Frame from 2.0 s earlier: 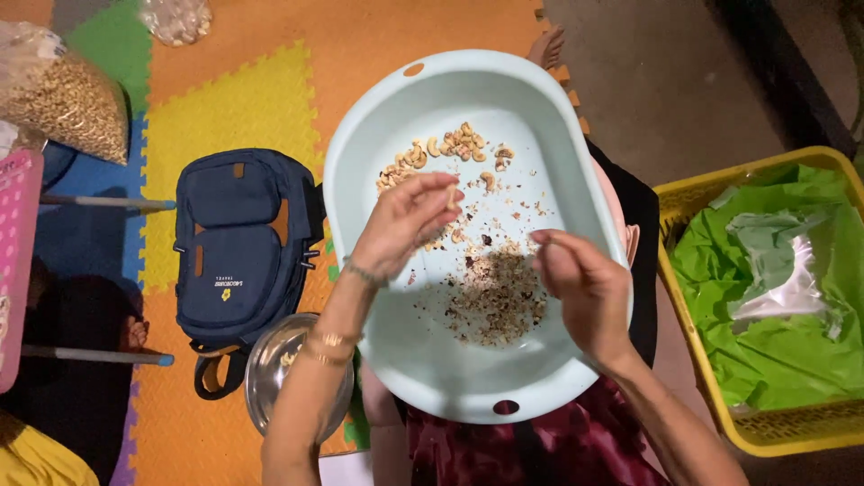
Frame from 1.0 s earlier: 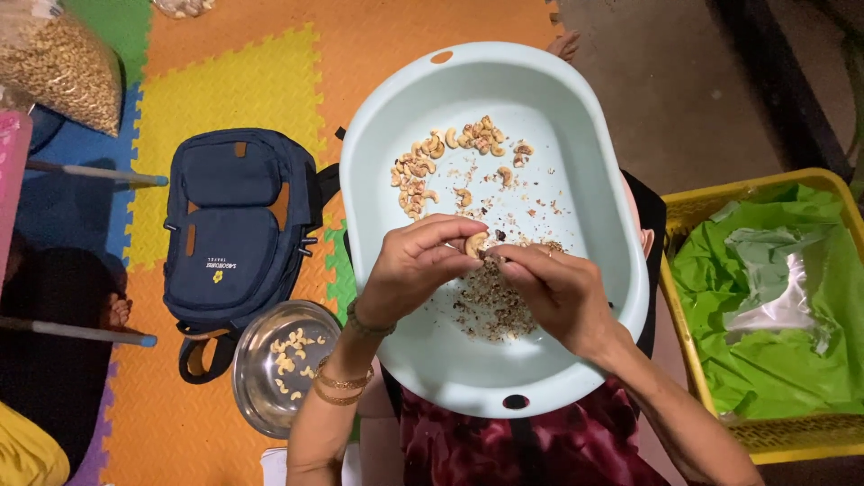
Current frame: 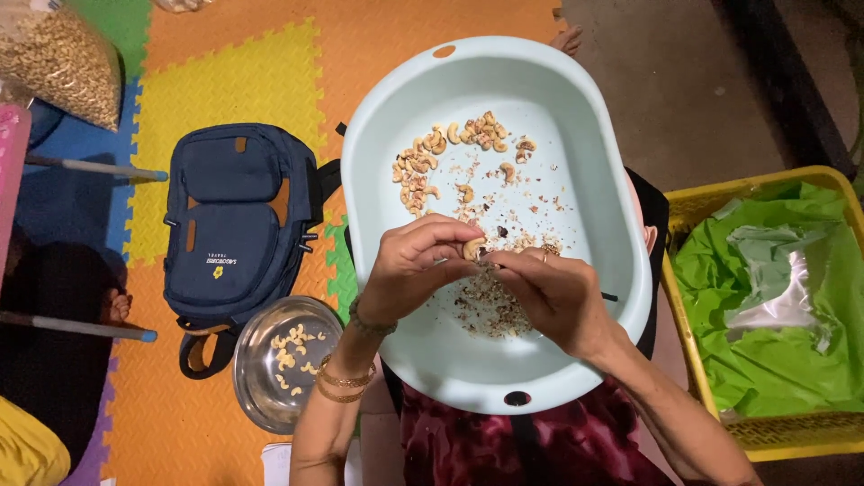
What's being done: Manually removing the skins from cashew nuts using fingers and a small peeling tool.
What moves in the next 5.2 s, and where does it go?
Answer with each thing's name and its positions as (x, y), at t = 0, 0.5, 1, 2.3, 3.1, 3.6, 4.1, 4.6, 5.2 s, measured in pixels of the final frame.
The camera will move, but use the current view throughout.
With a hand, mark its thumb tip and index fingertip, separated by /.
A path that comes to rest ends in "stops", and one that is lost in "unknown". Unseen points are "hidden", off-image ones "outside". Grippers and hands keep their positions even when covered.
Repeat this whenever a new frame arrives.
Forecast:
right hand: (500, 272)/(482, 258) (502, 266)/(483, 260) (506, 271)/(485, 255) (501, 263)/(481, 253) (499, 263)/(483, 251) (502, 259)/(482, 247) (500, 252)/(481, 238) (504, 259)/(486, 243) (495, 270)/(478, 259)

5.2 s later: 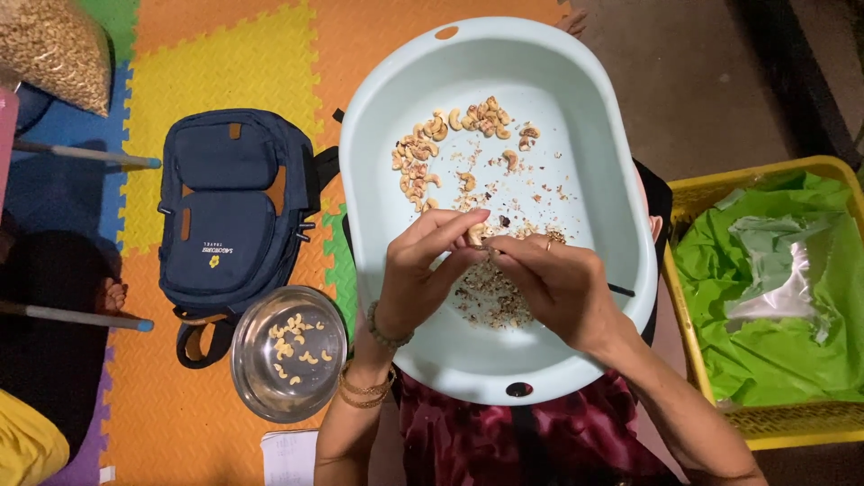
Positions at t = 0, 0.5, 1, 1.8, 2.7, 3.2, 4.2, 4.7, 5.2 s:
small black-handled peeling knife: (497, 251) (494, 253) (495, 252) (486, 253) (492, 251) (493, 257) (545, 230) (597, 255) (591, 253)
left hand: (480, 249)/(483, 209) (477, 257)/(481, 216) (478, 258)/(486, 222) (472, 258)/(478, 218) (478, 257)/(481, 217) (478, 262)/(486, 225) (431, 243)/(432, 230) (318, 336)/(298, 319) (439, 141)/(443, 123)
right hand: (499, 259)/(481, 247) (496, 259)/(477, 243) (504, 253)/(491, 241) (489, 263)/(470, 250) (498, 258)/(477, 245) (499, 262)/(477, 251) (554, 231)/(539, 218) (608, 226)/(586, 214) (597, 231)/(577, 218)

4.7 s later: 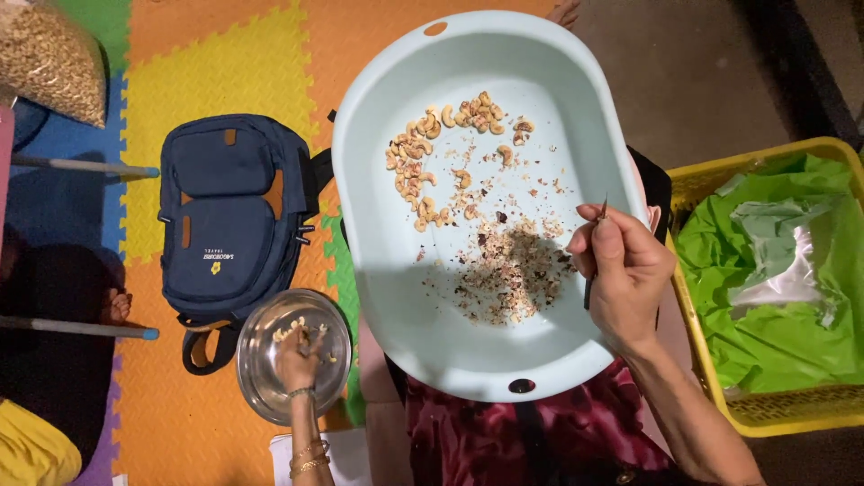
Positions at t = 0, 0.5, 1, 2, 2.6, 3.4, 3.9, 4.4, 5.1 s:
small black-handled peeling knife: (594, 250) (589, 248) (579, 229) (548, 244) (547, 245) (512, 250) (497, 254) (494, 249) (496, 244)
cashew nut: (447, 116) (447, 116) (460, 125) (507, 245) (502, 244) (490, 244) (469, 248) stops
left hand: (321, 338)/(300, 322) (434, 139)/(437, 121) (458, 139)/(461, 124) (496, 258)/(505, 228) (509, 269)/(508, 227) (491, 265)/(494, 222) (476, 267)/(481, 225) stops
right hand: (604, 220)/(582, 209) (593, 226)/(573, 213) (582, 234)/(562, 220) (517, 240)/(513, 230) (508, 248)/(507, 234) (522, 257)/(504, 242) (499, 259)/(478, 248) (497, 255)/(484, 239) (492, 246)/(485, 235)

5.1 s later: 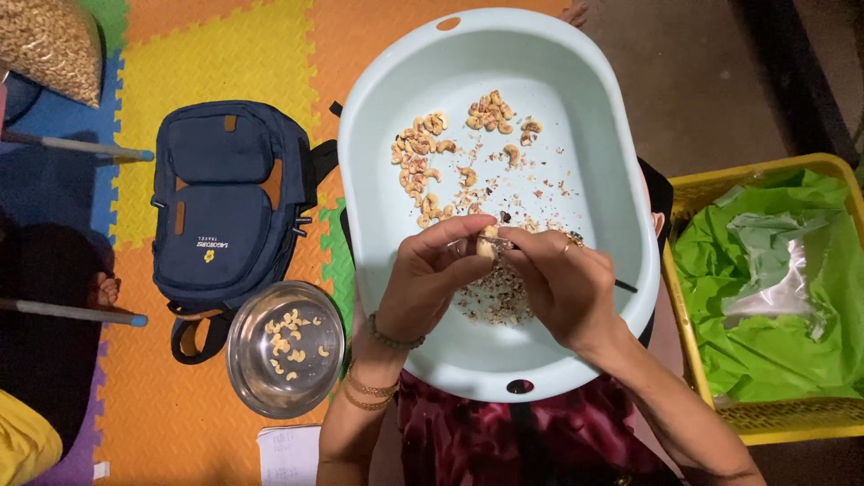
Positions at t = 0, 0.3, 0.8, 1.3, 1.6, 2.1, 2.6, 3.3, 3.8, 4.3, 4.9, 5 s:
left hand: (487, 266)/(487, 224) (490, 266)/(486, 220) (486, 262)/(480, 228) (488, 265)/(477, 237) (489, 261)/(477, 231) (486, 266)/(474, 240) (485, 269)/(471, 244) (487, 268)/(480, 241) (479, 254)/(468, 223) (478, 255)/(466, 227) stops
right hand: (501, 246)/(494, 235) (502, 258)/(488, 245) (501, 253)/(490, 245) (518, 245)/(506, 236) (496, 251)/(486, 246) (500, 251)/(494, 243) (513, 236)/(507, 231) (503, 244)/(486, 227) (497, 254)/(483, 235) stops

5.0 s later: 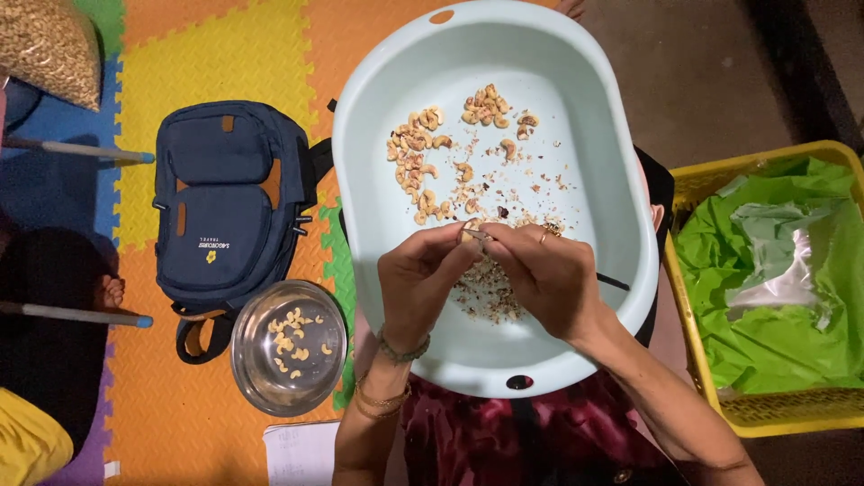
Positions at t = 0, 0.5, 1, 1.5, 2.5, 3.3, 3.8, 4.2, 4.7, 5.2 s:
small black-handled peeling knife: (487, 238) (493, 231) (493, 232) (486, 237) (492, 234) (527, 243) (500, 237) stops
cashew nut: (471, 229) (474, 236) (467, 234) (466, 231) (467, 235) (481, 245) (469, 221) stops
left hand: (475, 249)/(467, 226) (476, 254)/(467, 229) (476, 251)/(467, 225) (466, 248)/(453, 227) (471, 250)/(461, 229) (483, 265)/(485, 214) (459, 221)/(470, 201) stops
right hand: (490, 246)/(477, 232) (491, 237)/(478, 233) (497, 236)/(479, 226) (493, 246)/(477, 233) (494, 242)/(481, 231) (494, 244)/(486, 226) (509, 245)/(494, 226) stops

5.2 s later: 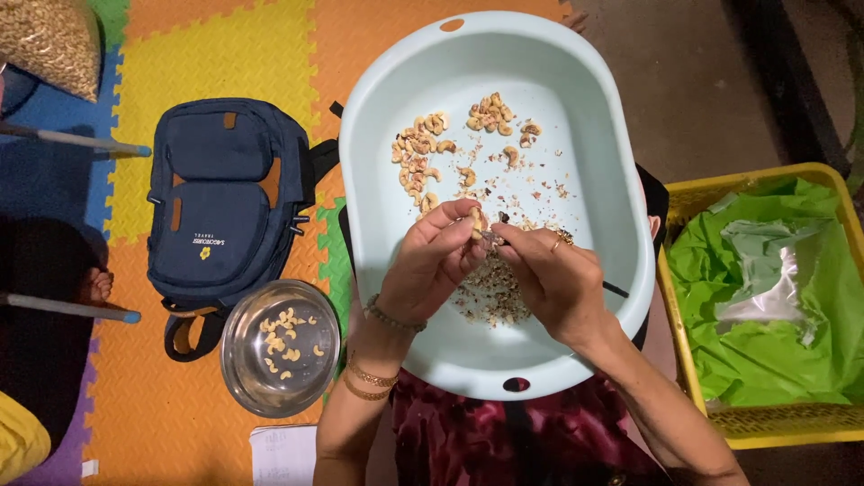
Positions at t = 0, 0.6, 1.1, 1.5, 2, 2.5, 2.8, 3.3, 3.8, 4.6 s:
small black-handled peeling knife: (498, 239) (500, 240) (499, 242) (496, 240) (496, 242) (495, 240) (495, 241) (497, 238) (495, 248) (528, 246)
cashew nut: (478, 221) (478, 223) (476, 223) (472, 236) (475, 224) (473, 237) (471, 236) (477, 243) (475, 230) (481, 245)
left hand: (464, 222)/(474, 209) (465, 231)/(475, 208) (464, 233)/(472, 209) (465, 245)/(471, 218) (473, 245)/(470, 210) (477, 254)/(468, 222) (470, 253)/(465, 218) (473, 257)/(473, 228) (463, 246)/(468, 214) (479, 265)/(477, 231)

